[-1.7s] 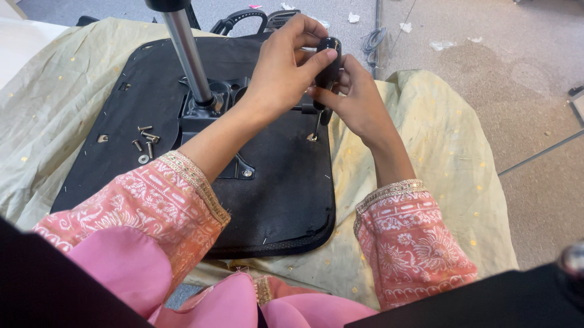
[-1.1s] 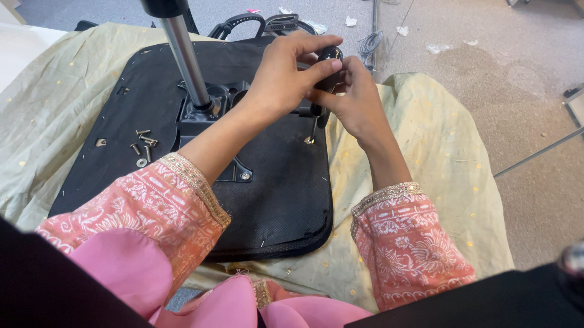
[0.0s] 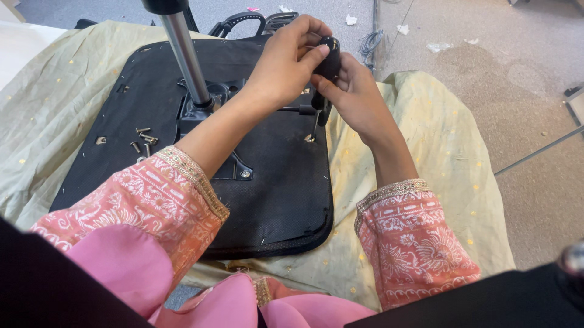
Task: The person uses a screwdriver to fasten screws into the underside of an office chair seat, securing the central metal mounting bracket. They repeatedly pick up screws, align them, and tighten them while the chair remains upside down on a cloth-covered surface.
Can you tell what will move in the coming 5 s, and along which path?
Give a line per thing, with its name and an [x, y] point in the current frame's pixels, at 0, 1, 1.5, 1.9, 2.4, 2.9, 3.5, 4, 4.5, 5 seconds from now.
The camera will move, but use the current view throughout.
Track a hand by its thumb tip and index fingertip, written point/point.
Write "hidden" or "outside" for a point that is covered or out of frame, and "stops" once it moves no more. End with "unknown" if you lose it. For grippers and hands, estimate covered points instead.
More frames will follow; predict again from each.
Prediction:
black-handled screwdriver: [324, 80] [320, 81] [323, 80] [321, 81] [317, 80] [321, 79] [320, 83] [317, 81] [322, 79] [312, 82]
left hand: [325, 49]/[327, 35] [328, 55]/[326, 34] [330, 51]/[344, 40] [326, 57]/[336, 39] [322, 56]/[329, 38] [325, 48]/[336, 32] [322, 60]/[334, 42] [317, 56]/[333, 39] [317, 46]/[342, 32] [321, 51]/[328, 40]
right hand: [315, 80]/[318, 61] [314, 85]/[310, 69] [311, 84]/[327, 74] [310, 85]/[318, 71] [309, 94]/[312, 74] [306, 88]/[325, 80] [308, 96]/[311, 79] [308, 101]/[311, 87] [305, 92]/[325, 88] [300, 98]/[320, 68]

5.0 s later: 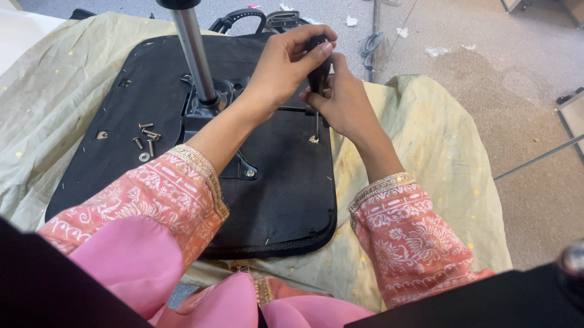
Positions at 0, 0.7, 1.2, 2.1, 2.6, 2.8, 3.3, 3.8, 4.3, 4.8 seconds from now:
black-handled screwdriver: [318, 80] [314, 76] [320, 80] [333, 103] [310, 116] [314, 118] [313, 135] [327, 158] [386, 192] [384, 207]
left hand: [328, 49]/[335, 38] [321, 36]/[331, 29] [312, 51]/[320, 25] [147, 164]/[146, 160] [158, 183]/[155, 173] [151, 179]/[142, 171] [149, 152]/[139, 135] [165, 150]/[153, 140] [157, 153]/[148, 149] [156, 152]/[146, 149]
right hand: [305, 96]/[325, 67] [307, 93]/[322, 89] [307, 95]/[329, 94] [309, 116]/[326, 95] [288, 134]/[307, 117] [291, 136]/[311, 115] [290, 149]/[312, 129] [298, 161]/[316, 161] [349, 189]/[368, 186] [348, 206]/[370, 201]

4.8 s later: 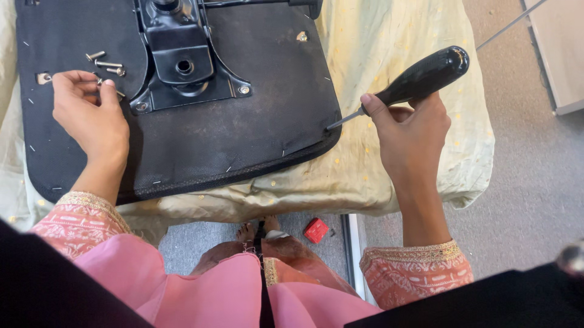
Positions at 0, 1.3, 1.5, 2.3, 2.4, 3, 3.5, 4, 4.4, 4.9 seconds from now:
black-handled screwdriver: [406, 87] [265, 5] outside [84, 17] [71, 22] [30, 25] hidden hidden hidden [165, 28]
silver screw: [111, 88] [94, 99] [93, 99] [35, 112] [21, 117] outside outside outside [5, 109] [6, 104]
left hand: [108, 87]/[94, 84] [91, 86]/[92, 91] [91, 86]/[92, 92] [42, 94]/[58, 100] [31, 98]/[48, 102] [11, 111]/[11, 106] outside/[2, 107] [16, 106]/[20, 105] [38, 101]/[39, 100] [27, 96]/[30, 94]
right hand: [366, 96]/[388, 86] [250, 30]/[258, 3] [220, 12]/outside [78, 45]/[77, 10] [67, 49]/[69, 19] outside/[16, 27] outside outside outside outside

